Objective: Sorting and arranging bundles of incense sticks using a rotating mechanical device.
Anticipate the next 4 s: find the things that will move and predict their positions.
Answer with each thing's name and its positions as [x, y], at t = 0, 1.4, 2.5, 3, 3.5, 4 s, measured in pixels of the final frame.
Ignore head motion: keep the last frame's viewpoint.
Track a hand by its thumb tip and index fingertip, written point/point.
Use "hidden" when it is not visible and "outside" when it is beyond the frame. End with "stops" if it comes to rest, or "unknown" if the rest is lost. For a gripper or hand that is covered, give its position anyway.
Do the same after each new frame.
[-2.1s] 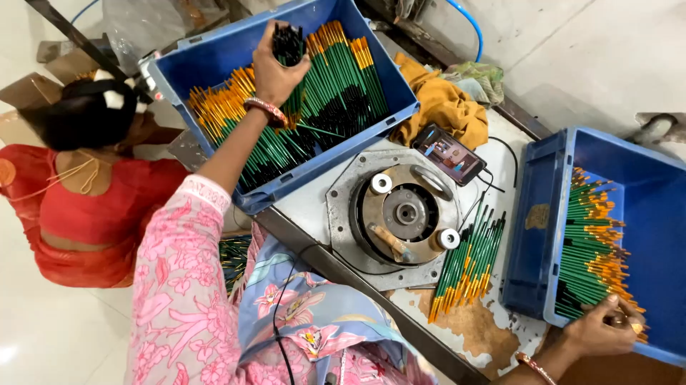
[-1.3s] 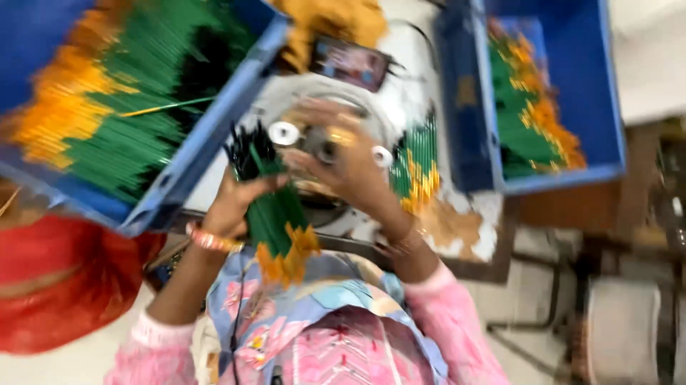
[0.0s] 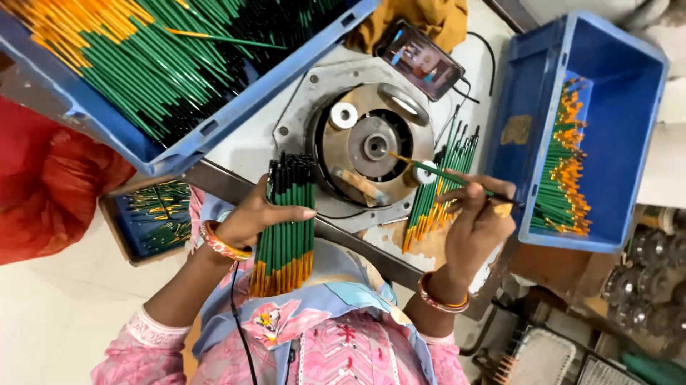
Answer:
large bundle of green and orange sticks: [286, 226] [306, 231] [283, 219] [305, 224] [284, 207] [281, 223]
small bunch of green and orange sticks: [450, 178] [357, 212] [397, 151] [364, 200] [493, 172] [401, 155]
left hand: [309, 213]/[306, 197] [334, 232]/[341, 192] [304, 200]/[301, 178] [332, 222]/[336, 186] [311, 192]/[305, 175] [305, 208]/[305, 187]
right hand: [479, 182]/[471, 178] [344, 221]/[349, 206] [387, 149]/[391, 146] [342, 206]/[354, 190] [470, 159]/[469, 163] [397, 155]/[399, 150]

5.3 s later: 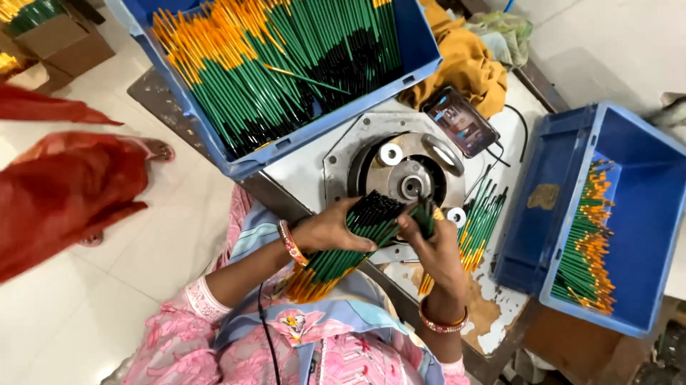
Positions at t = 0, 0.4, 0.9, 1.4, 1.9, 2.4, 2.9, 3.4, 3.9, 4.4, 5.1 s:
large bundle of green and orange sticks: [343, 246] [322, 229] [311, 241] [316, 240] [328, 240] [322, 239] [321, 236] [334, 246] [319, 235] [320, 240] [325, 237]
small bunch of green and orange sticks: [424, 219] [515, 223] [429, 196] [425, 191] [407, 231] [431, 197] [426, 194] [428, 235] [428, 193] [422, 194] [472, 227]
left hand: [373, 248]/[376, 209] [349, 222]/[339, 181] [340, 227]/[336, 212] [339, 227]/[336, 202] [353, 242]/[353, 207] [348, 223]/[345, 210] [343, 223]/[340, 212] [366, 249]/[372, 207] [347, 219]/[344, 194] [346, 223]/[342, 195] [349, 213]/[346, 205]
right hand: [400, 221]/[403, 221] [485, 219]/[489, 216] [426, 198]/[435, 187] [422, 195]/[430, 184] [402, 232]/[410, 220] [429, 199]/[436, 201] [421, 193]/[430, 186] [414, 232]/[413, 222] [424, 194]/[434, 186] [417, 197]/[426, 186] [456, 214]/[462, 209]

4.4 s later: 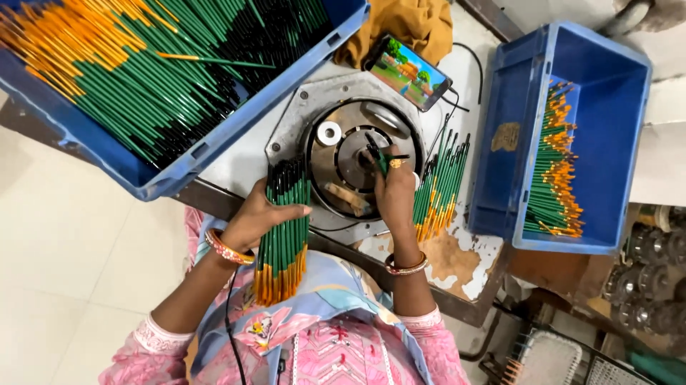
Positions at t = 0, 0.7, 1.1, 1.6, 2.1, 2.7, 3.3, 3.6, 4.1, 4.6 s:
small bunch of green and orange sticks: [383, 160] [438, 186] [387, 161] [416, 184] [466, 192] [382, 164] [414, 196] [443, 189] [390, 157] [390, 155]
left hand: [306, 208]/[298, 178] [305, 199]/[302, 190] [299, 206]/[294, 197] [311, 217]/[291, 173] [302, 200]/[303, 190] [305, 219]/[300, 203] [313, 230]/[313, 195] [306, 218]/[303, 202] [300, 210]/[293, 187] [299, 214]/[292, 194]
right hand: [378, 164]/[386, 152] [420, 176]/[426, 169] [380, 161]/[388, 155] [385, 174]/[385, 173] [443, 173]/[447, 172] [378, 169]/[390, 154] [390, 199]/[393, 190] [424, 173]/[434, 171] [380, 155]/[394, 154] [378, 150]/[395, 147]

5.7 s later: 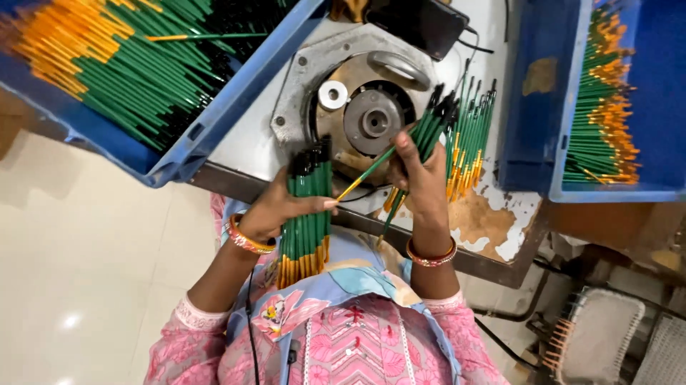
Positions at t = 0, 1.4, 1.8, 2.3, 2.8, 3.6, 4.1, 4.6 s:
large bundle of green and orange sticks: [305, 214] [287, 199] [284, 196] [326, 199] [288, 196] [294, 210] [302, 201] [290, 208]
small bunch of green and orange sticks: [416, 155] [592, 134] [606, 80] hidden hidden hidden hidden hidden
small bunch of green and orange sticks: hidden hidden hidden hidden [452, 117] [407, 119] [373, 169] [403, 119]
left hand: [333, 209]/[330, 186] [305, 177]/[298, 153] [303, 175]/[293, 142] [362, 204]/[349, 139] [302, 164]/[304, 155] [314, 193]/[309, 169] [333, 203]/[330, 156] [312, 181]/[310, 164]
right hand: [404, 135]/[400, 143] [590, 164]/[588, 117] [599, 102]/[627, 59] [394, 188]/[401, 165] [499, 109]/[482, 111] [397, 114]/[402, 115] [366, 175]/[371, 169] [397, 121]/[405, 116]

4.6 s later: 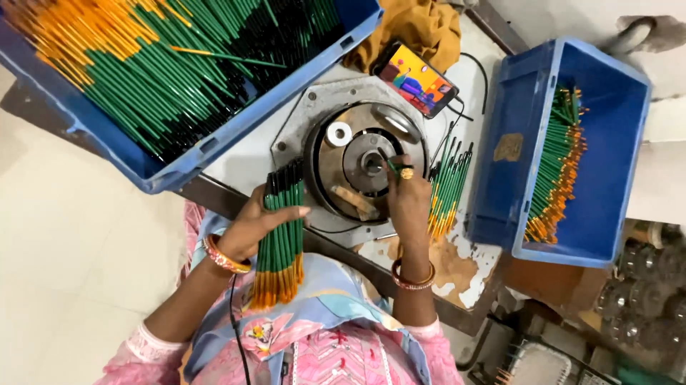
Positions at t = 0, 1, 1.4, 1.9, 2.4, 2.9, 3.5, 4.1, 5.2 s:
small bunch of green and orange sticks: [392, 165] [401, 198] [391, 164] [387, 163] [384, 210] [389, 169] [397, 168] [465, 203] [363, 211]
left hand: [305, 212]/[304, 195] [310, 222]/[300, 190] [306, 215]/[303, 194] [297, 213]/[291, 191] [319, 232]/[319, 195] [293, 212]/[288, 204] [300, 223]/[292, 189] [297, 194]/[305, 193] [314, 231]/[312, 189]
right hand: [387, 165]/[394, 162] [386, 194]/[384, 190] [388, 162]/[397, 157] [382, 165]/[390, 159] [366, 209]/[370, 196] [384, 171]/[390, 164] [384, 163]/[387, 159] [442, 181]/[444, 183] [346, 214]/[358, 198]

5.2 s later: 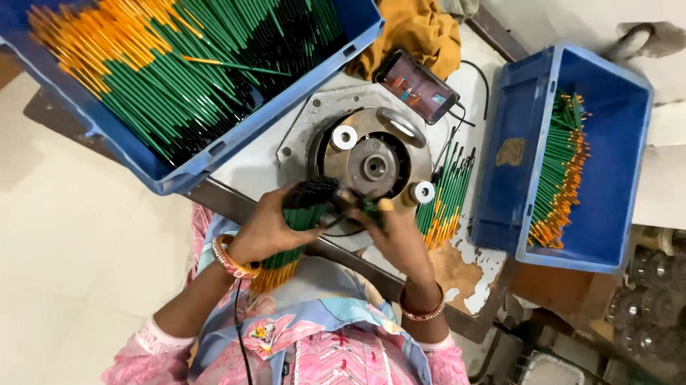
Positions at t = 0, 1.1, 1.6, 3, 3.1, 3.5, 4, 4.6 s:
small bunch of green and orange sticks: [372, 212] [408, 178] [475, 202] [471, 206] [413, 184] [390, 173] [386, 218] [397, 174]
left hand: [323, 230]/[322, 190] [307, 221]/[301, 209] [305, 205]/[299, 196] [302, 210]/[304, 202] [314, 216]/[309, 206] [305, 213]/[299, 205] [319, 233]/[320, 204] [304, 211]/[302, 199]
right hand: [355, 215]/[368, 199] [391, 183]/[400, 168] [456, 186]/[451, 186] [445, 182]/[449, 184] [409, 194]/[415, 188] [390, 186]/[401, 169] [367, 205]/[376, 197] [401, 180]/[411, 161]

